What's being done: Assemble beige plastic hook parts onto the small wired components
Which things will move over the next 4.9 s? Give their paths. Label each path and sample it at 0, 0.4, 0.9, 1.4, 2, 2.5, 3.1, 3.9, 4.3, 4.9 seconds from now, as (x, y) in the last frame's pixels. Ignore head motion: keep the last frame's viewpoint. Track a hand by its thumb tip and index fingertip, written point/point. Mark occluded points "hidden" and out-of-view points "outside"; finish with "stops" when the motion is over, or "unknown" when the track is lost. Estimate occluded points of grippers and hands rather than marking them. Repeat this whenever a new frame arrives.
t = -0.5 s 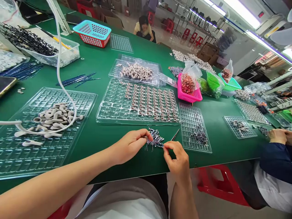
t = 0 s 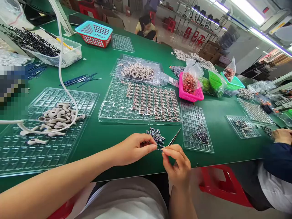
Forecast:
beige plastic hook part: hidden hidden hidden hidden hidden (150, 141) (151, 141) (153, 142) (155, 144) (156, 148)
left hand: (158, 147)/(156, 151) (158, 151)/(153, 155) (158, 148)/(153, 153) (160, 149)/(151, 152) (161, 150)/(152, 152) (155, 143)/(156, 144) (156, 142)/(159, 142) (154, 144)/(156, 141) (154, 146)/(159, 143) (156, 150)/(160, 147)

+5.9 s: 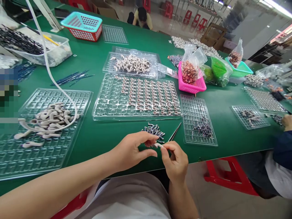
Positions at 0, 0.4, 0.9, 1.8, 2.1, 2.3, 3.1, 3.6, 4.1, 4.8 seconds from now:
beige plastic hook part: (158, 145) (160, 144) (96, 120) hidden hidden hidden hidden hidden hidden hidden
beige plastic hook part: hidden hidden hidden hidden hidden (134, 100) (142, 139) hidden hidden hidden
small wired component: hidden hidden hidden hidden hidden hidden (161, 144) (164, 147) (153, 152) (153, 150)
left hand: (156, 151)/(158, 141) (153, 146)/(154, 146) (88, 123)/(94, 124) (127, 90)/(124, 87) unknown
right hand: (163, 149)/(162, 150) (164, 147)/(163, 149) (160, 152)/(160, 147) (162, 151)/(160, 150) (166, 150)/(163, 150) (169, 149)/(167, 147) (166, 148)/(163, 150) (172, 152)/(167, 153) (159, 154)/(153, 154) (157, 153)/(155, 152)

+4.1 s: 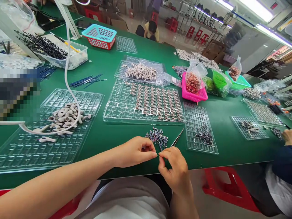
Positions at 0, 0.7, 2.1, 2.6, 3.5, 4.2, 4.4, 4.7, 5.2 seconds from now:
beige plastic hook part: hidden hidden (150, 145) (153, 147) (156, 143) (158, 146) (158, 147) (157, 149) (159, 151)
small wired component: (158, 155) (159, 152) (166, 151) (166, 149) (166, 150) (162, 150) (161, 150) (160, 151) hidden
left hand: (157, 156)/(154, 158) (159, 150)/(153, 154) (153, 147)/(159, 145) (160, 145)/(160, 146) (160, 142)/(159, 144) (160, 146)/(158, 146) (159, 146)/(158, 147) (158, 148)/(158, 148) (159, 150)/(160, 150)
right hand: (163, 158)/(159, 157) (161, 156)/(160, 155) (168, 154)/(167, 154) (169, 153)/(168, 153) (168, 154)/(167, 154) (164, 154)/(163, 156) (163, 154)/(162, 157) (162, 154)/(161, 157) (163, 155)/(162, 153)

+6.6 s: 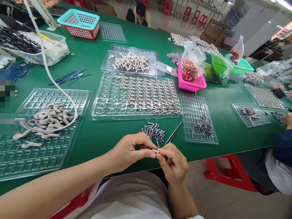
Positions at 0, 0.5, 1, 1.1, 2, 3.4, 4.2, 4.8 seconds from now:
small wired component: hidden hidden hidden hidden hidden (156, 146) (149, 148) (152, 148)
left hand: (155, 153)/(155, 152) (155, 144)/(157, 149) (156, 153)/(155, 152) (156, 154)/(154, 152) (128, 103)/(125, 104) (140, 142)/(145, 140) (148, 151)/(145, 154) (151, 147)/(148, 152)
right hand: (158, 155)/(158, 153) (160, 153)/(158, 151) (159, 153)/(158, 152) (158, 154)/(157, 151) (159, 155)/(156, 152) (162, 147)/(161, 150) (154, 152)/(151, 143) (157, 150)/(154, 147)

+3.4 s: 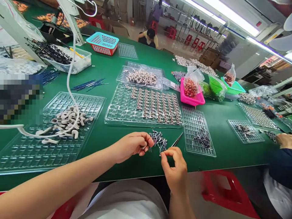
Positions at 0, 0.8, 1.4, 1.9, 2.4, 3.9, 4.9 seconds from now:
beige plastic hook part: (145, 147) hidden hidden hidden hidden (154, 145) (154, 144)
small wired component: (160, 153) (154, 154) (157, 153) (157, 153) (160, 152) (161, 152) (162, 152)
left hand: (148, 146)/(151, 146) (154, 156)/(150, 159) (157, 152)/(153, 157) (159, 153)/(151, 156) (160, 152)/(153, 153) (160, 142)/(158, 143) (160, 143)/(156, 144)
right hand: (165, 154)/(164, 157) (158, 158)/(157, 148) (161, 156)/(159, 153) (161, 157)/(159, 155) (164, 156)/(162, 156) stops

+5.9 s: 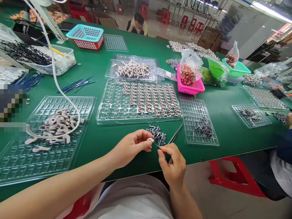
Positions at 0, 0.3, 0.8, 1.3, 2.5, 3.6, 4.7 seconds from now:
beige plastic hook part: (151, 140) (152, 141) (153, 144) (155, 146) (156, 149) (63, 124) hidden
left hand: (155, 141)/(153, 139) (154, 142)/(154, 139) (153, 146)/(156, 142) (152, 148)/(156, 146) (154, 154)/(158, 147) (63, 125)/(70, 120) (134, 103)/(131, 105)
right hand: (161, 152)/(160, 151) (161, 151)/(160, 151) (160, 151)/(158, 152) (161, 151)/(158, 148) (161, 153)/(160, 151) (159, 154)/(158, 151) (173, 153)/(171, 151)

